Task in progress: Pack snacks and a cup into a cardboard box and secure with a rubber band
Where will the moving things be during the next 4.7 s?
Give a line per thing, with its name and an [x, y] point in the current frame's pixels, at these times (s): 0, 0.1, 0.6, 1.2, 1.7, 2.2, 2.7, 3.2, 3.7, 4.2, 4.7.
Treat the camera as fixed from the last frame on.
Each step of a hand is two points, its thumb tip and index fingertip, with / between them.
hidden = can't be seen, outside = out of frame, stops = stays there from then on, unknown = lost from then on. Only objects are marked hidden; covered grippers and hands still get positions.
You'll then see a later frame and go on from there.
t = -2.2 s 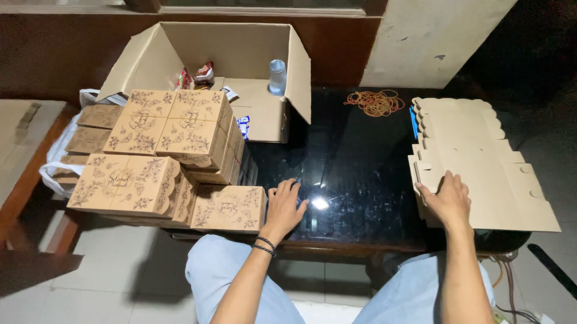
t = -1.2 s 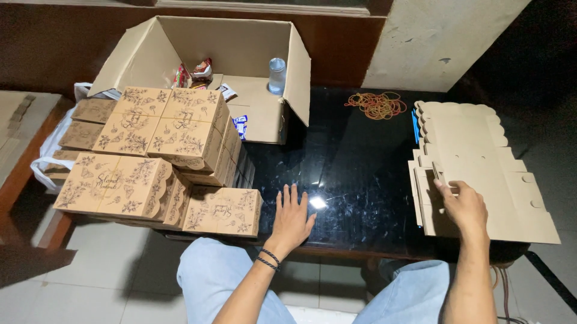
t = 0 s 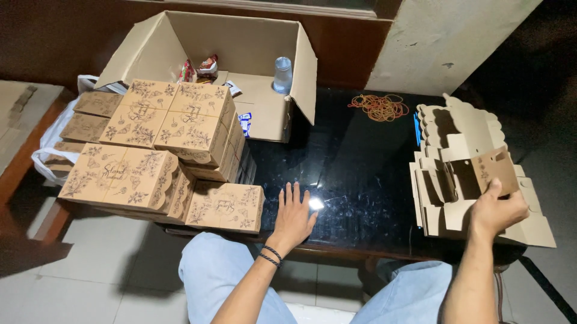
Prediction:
flat die-cut cardboard box blank: [487, 165] [497, 163] [501, 170] [359, 176] [341, 175] [345, 173] [338, 172] stops
left hand: [318, 212]/[308, 191] [318, 211]/[308, 191] [318, 212]/[309, 191] [308, 198]/[302, 195] [296, 203]/[273, 193] [298, 199]/[298, 191] [294, 201]/[286, 196] [326, 211]/[318, 197] [320, 215]/[309, 200] [310, 197]/[311, 198] [312, 198]/[311, 197]
right hand: [498, 179]/[502, 181] [516, 180]/[509, 192] [521, 184]/[521, 186] [323, 197]/[321, 191] [334, 223]/[340, 197] [390, 211]/[415, 219] [385, 219]/[394, 214] [355, 227]/[362, 207] [356, 236]/[356, 204] [363, 203]/[360, 200] [363, 201]/[362, 198]

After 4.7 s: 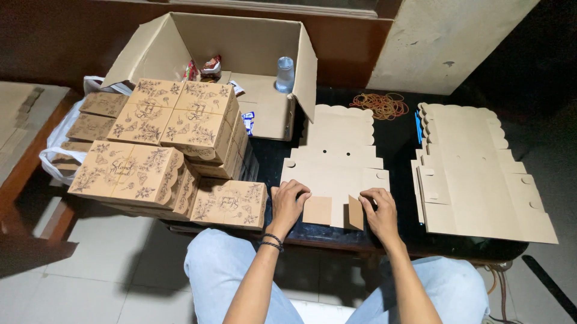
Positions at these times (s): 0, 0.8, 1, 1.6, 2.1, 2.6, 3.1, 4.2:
left hand: [310, 195]/[310, 194] [310, 198]/[309, 192] [309, 201]/[308, 192] [312, 211]/[306, 188] [309, 218]/[306, 201] [307, 211]/[295, 189] [313, 210]/[276, 176] [312, 208]/[292, 170]
right hand: [361, 198]/[360, 194] [358, 199]/[360, 194] [358, 201]/[359, 193] [357, 209]/[358, 192] [351, 231]/[350, 203] [353, 210]/[357, 192] [355, 216]/[392, 185] [354, 215]/[373, 197]

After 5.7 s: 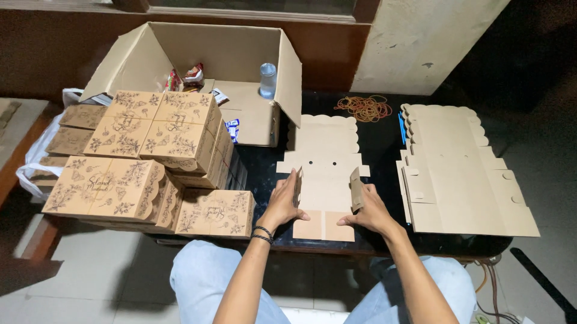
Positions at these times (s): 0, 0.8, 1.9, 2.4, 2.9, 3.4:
flat die-cut cardboard box blank: [323, 177] [323, 176] [324, 172] [324, 170] [320, 186] [316, 191]
left hand: [308, 224]/[293, 172] [309, 220]/[297, 171] [309, 211]/[301, 182] [310, 208]/[300, 186] [310, 221]/[298, 208] [299, 208]/[295, 209]
right hand: [336, 228]/[347, 187] [338, 226]/[352, 176] [341, 217]/[350, 191] [342, 214]/[348, 199] [341, 213]/[342, 204] [341, 203]/[346, 199]

